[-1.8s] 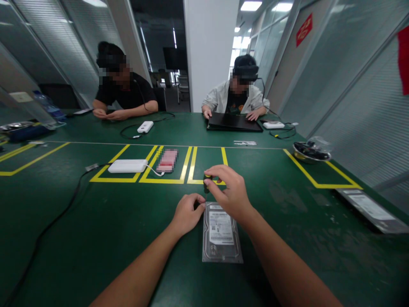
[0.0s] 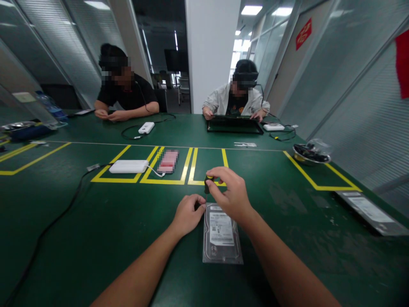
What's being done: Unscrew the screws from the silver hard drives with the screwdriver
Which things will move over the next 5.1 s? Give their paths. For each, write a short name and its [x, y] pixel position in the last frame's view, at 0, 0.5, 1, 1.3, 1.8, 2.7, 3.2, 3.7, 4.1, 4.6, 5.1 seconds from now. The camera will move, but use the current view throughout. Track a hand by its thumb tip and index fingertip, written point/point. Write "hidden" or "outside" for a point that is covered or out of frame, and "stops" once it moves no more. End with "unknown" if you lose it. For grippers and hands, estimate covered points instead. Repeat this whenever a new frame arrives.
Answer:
black and yellow screwdriver: [208, 186] [207, 186] [208, 186] [208, 186] [208, 186] [208, 184] [237, 176] [253, 195] stops
left hand: [203, 205]/[205, 204] [203, 205]/[204, 204] [203, 205]/[205, 204] [203, 205]/[205, 204] [203, 205]/[204, 204] [203, 204]/[202, 204] [201, 204]/[201, 202] [230, 269]/[240, 241] [228, 274]/[245, 238] unknown
right hand: [211, 182]/[206, 178] [211, 182]/[206, 178] [211, 182]/[206, 177] [209, 182]/[206, 178] [207, 183]/[206, 178] [205, 186]/[205, 177] [230, 180]/[231, 169] [254, 204]/[248, 197] [257, 204]/[251, 196] [256, 203]/[252, 194] [285, 207]/[283, 207]

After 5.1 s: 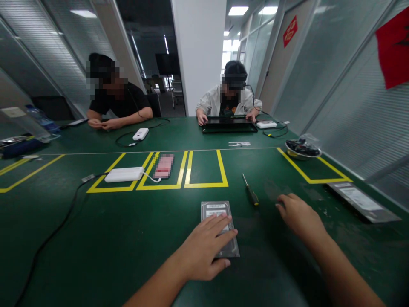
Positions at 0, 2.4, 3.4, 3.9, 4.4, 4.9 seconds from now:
left hand: [226, 268]/[238, 231] [230, 269]/[239, 232] [228, 269]/[239, 233] [231, 270]/[238, 232] [213, 225]/[216, 221] [213, 227]/[219, 226]
right hand: [279, 203]/[278, 203] [330, 202]/[324, 201] [334, 198]/[327, 199] [289, 187]/[286, 186] [214, 219]/[221, 216] [219, 222]/[228, 222]

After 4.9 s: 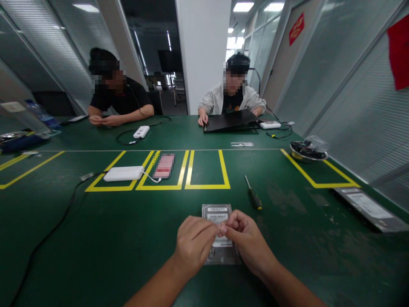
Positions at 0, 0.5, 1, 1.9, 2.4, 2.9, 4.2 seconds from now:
silver hard drive with white label: [220, 234] [220, 234] [220, 234] [220, 234] [220, 234] [219, 234] [208, 239]
left hand: [215, 232]/[222, 231] [215, 232]/[218, 233] [216, 234]/[220, 235] [218, 232]/[221, 232] [203, 214]/[204, 216] [204, 209]/[205, 212] [220, 204]/[222, 207]
right hand: [222, 228]/[231, 227] [220, 230]/[224, 232] [220, 229]/[223, 238] [221, 226]/[224, 238] [225, 229]/[222, 232] [228, 271]/[220, 227] [217, 265]/[211, 232]

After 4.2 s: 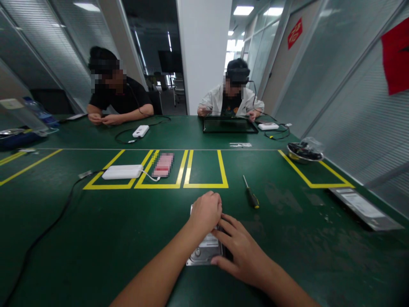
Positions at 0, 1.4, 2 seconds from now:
right hand: [214, 262]/[209, 230] [231, 233]/[224, 221] [231, 233]/[225, 221]

